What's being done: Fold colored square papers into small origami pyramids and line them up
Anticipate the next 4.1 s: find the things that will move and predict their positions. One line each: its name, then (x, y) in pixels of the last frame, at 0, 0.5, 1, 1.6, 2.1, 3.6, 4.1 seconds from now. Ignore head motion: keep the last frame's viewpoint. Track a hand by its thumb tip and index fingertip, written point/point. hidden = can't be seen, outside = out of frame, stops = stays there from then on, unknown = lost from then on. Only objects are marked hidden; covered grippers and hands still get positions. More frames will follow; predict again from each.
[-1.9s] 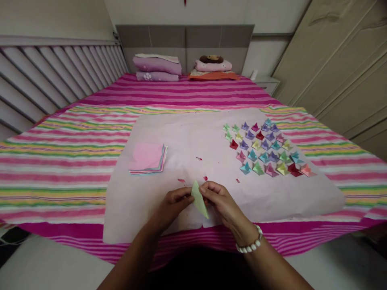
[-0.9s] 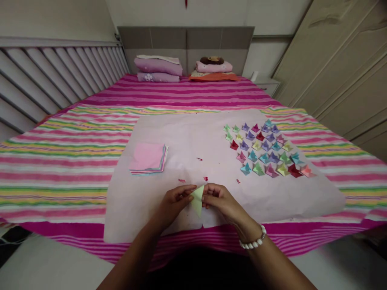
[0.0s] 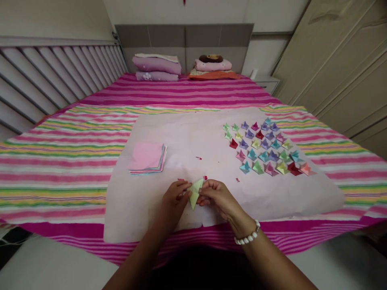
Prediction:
light green origami paper: (195, 192) (192, 193) (194, 194) (195, 192) (194, 192) (185, 188) (191, 190)
left hand: (190, 192)/(192, 186) (191, 190)/(192, 184) (189, 190)/(190, 192) (192, 195)/(190, 199) (192, 192)/(187, 188) (186, 192)/(186, 191) (188, 189)/(191, 179)
right hand: (197, 189)/(202, 191) (192, 191)/(196, 194) (196, 191)/(199, 193) (197, 189)/(203, 186) (195, 192)/(194, 187) (194, 192)/(188, 193) (198, 191)/(189, 186)

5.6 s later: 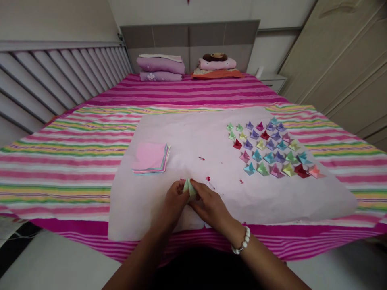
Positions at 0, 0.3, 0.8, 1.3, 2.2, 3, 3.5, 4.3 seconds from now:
light green origami paper: (190, 189) (190, 190) (191, 189) (194, 191) (190, 196) (191, 207) (191, 199) (190, 192)
left hand: (193, 190)/(191, 184) (190, 190)/(184, 191) (186, 185)/(193, 185) (190, 202)/(196, 196) (191, 211)/(193, 200) (191, 217)/(192, 213) (190, 211)/(191, 199) (194, 194)/(186, 184)
right hand: (191, 200)/(187, 179) (193, 198)/(188, 179) (195, 194)/(190, 181) (200, 191)/(192, 190) (193, 204)/(197, 202) (193, 208)/(194, 208) (191, 203)/(190, 197) (187, 206)/(190, 187)

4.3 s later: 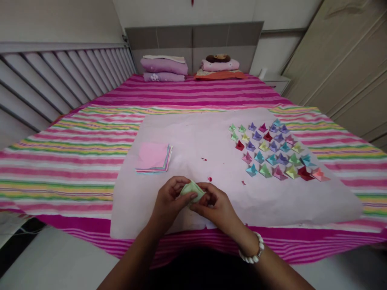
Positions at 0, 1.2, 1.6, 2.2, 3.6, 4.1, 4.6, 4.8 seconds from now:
light green origami paper: (193, 192) (187, 185) (189, 185) (192, 188) (193, 190) (193, 187) (197, 189) (199, 196)
left hand: (196, 194)/(189, 184) (194, 191)/(192, 195) (196, 192)/(192, 196) (199, 198)/(200, 192) (197, 197)/(200, 200) (198, 194)/(189, 172) (195, 193)/(187, 180) (201, 199)/(194, 183)
right hand: (189, 206)/(193, 187) (193, 199)/(193, 205) (193, 197)/(193, 206) (202, 188)/(197, 180) (198, 188)/(201, 196) (197, 193)/(199, 193) (198, 195)/(201, 191) (199, 192)/(202, 194)

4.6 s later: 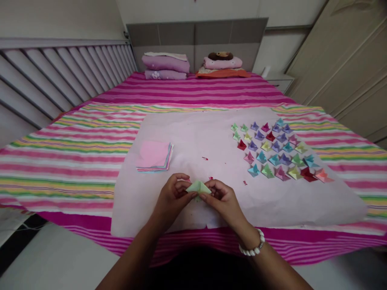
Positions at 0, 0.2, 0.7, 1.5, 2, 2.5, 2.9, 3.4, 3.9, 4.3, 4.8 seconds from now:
left hand: (197, 193)/(188, 180) (202, 198)/(196, 182) (205, 198)/(199, 206) (199, 192)/(193, 189) (198, 196)/(191, 191) (197, 194)/(188, 190) (198, 196)/(194, 191) (196, 194)/(197, 191) (199, 193)/(196, 191) (198, 193)/(198, 185) (195, 191)/(195, 191)
right hand: (200, 195)/(202, 191) (200, 191)/(203, 194) (207, 181)/(208, 186) (202, 191)/(205, 184) (203, 196)/(207, 189) (204, 194)/(208, 191) (203, 194)/(208, 191) (204, 194)/(204, 191) (202, 196)/(205, 194) (201, 192)/(203, 186) (204, 190)/(200, 189)

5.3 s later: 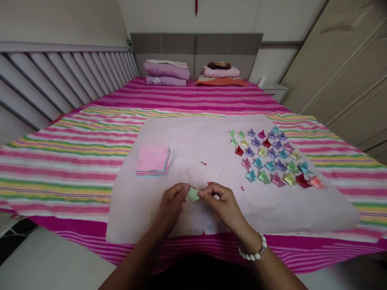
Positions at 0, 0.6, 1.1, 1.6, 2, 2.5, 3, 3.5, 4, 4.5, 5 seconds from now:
light green origami paper: (193, 194) (196, 190) (202, 197) (204, 188) (198, 193) (200, 193) (193, 186) (194, 189) (193, 192) (193, 191) (196, 193)
left hand: (189, 184)/(195, 192) (199, 194)/(197, 196) (198, 197)/(194, 195) (198, 192)/(194, 186) (198, 196)/(202, 192) (191, 197)/(204, 193) (195, 192)/(196, 190) (198, 195)/(198, 198) (194, 188)/(191, 197) (193, 187)/(190, 185) (196, 196)/(193, 193)
right hand: (199, 191)/(202, 199) (200, 192)/(204, 199) (203, 189)/(204, 197) (203, 192)/(203, 192) (202, 195)/(198, 194) (203, 189)/(204, 189) (197, 198)/(197, 194) (196, 196)/(197, 202) (193, 198)/(194, 205) (192, 196)/(193, 205) (199, 198)/(199, 190)

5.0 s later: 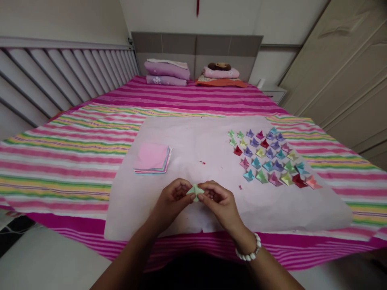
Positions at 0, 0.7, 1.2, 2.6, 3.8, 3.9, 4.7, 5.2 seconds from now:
light green origami paper: (195, 191) (198, 193) (199, 189) (197, 194) (200, 190) (201, 189) (200, 177) (200, 177)
left hand: (196, 193)/(192, 191) (195, 195)/(197, 195) (197, 196)/(196, 193) (195, 189)/(194, 195) (196, 190)/(198, 189) (197, 188)/(198, 189) (198, 177)/(200, 178) (197, 176)/(196, 177)
right hand: (198, 196)/(198, 187) (202, 195)/(202, 194) (199, 196)/(202, 191) (198, 190)/(199, 190) (201, 184)/(203, 189) (201, 183)/(203, 187) (201, 177)/(200, 177) (203, 177)/(202, 177)

